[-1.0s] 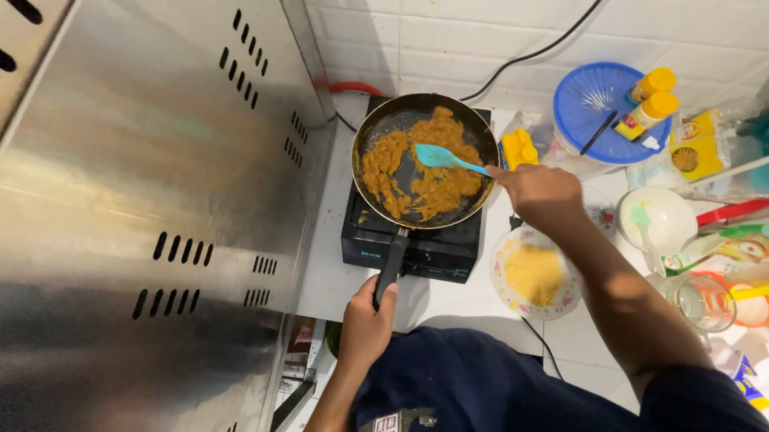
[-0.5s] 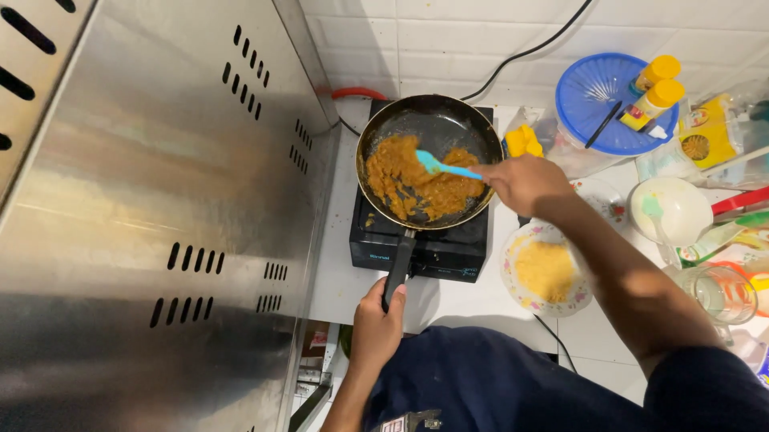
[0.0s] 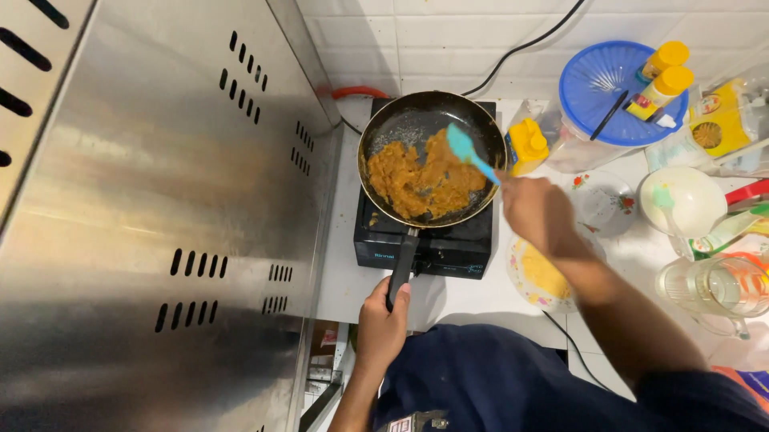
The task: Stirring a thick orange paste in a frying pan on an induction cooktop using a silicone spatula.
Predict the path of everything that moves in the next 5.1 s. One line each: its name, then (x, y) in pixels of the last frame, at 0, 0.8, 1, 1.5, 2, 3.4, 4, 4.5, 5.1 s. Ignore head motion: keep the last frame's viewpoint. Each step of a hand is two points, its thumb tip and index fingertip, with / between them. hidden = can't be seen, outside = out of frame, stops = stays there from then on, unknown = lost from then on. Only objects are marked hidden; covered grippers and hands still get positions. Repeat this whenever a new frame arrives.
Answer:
turquoise silicone spatula: (472, 157) (459, 160) (430, 130) (391, 168) (394, 180) (470, 170) (444, 176) (527, 161) (607, 146)
black frying pan: (433, 160) (433, 160) (431, 162) (433, 161) (433, 161) (432, 165) (429, 165) (427, 177) (430, 162)
left hand: (404, 287)/(410, 296) (402, 289)/(406, 295) (401, 289)/(403, 296) (409, 288)/(402, 286) (416, 290)/(416, 292) (405, 292)/(407, 295) (406, 291)/(404, 298) (427, 330)/(418, 320) (432, 317)/(421, 305)
right hand: (510, 189)/(496, 175) (512, 176)/(494, 168) (469, 149)/(451, 142) (430, 202)/(421, 193) (448, 229)/(420, 194) (522, 184)/(500, 175) (487, 192)/(480, 189) (581, 220)/(581, 190) (659, 224)/(660, 185)

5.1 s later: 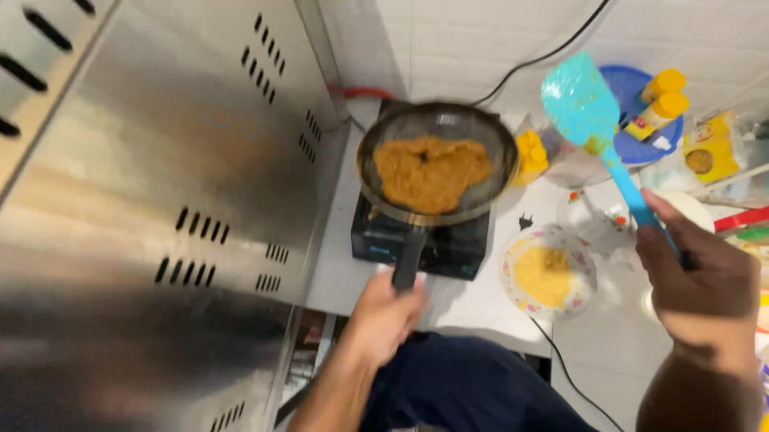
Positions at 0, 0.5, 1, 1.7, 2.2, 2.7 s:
turquoise silicone spatula: (609, 157) (674, 158) (675, 158) (609, 158) (504, 148) (485, 164)
black frying pan: (437, 163) (437, 172) (458, 127) (429, 148) (431, 162) (427, 158)
thick orange paste: (430, 173) (434, 141) (445, 148) (429, 142) (430, 149) (422, 159)
left hand: (429, 315)/(419, 302) (426, 334)/(418, 320) (445, 286)/(433, 276) (414, 294)/(407, 282) (410, 301)/(404, 290) (404, 292)/(404, 286)
right hand: (656, 234)/(658, 197) (700, 245)/(691, 202) (702, 250)/(680, 220) (651, 234)/(645, 195) (550, 183)/(538, 163) (524, 180)/(513, 170)

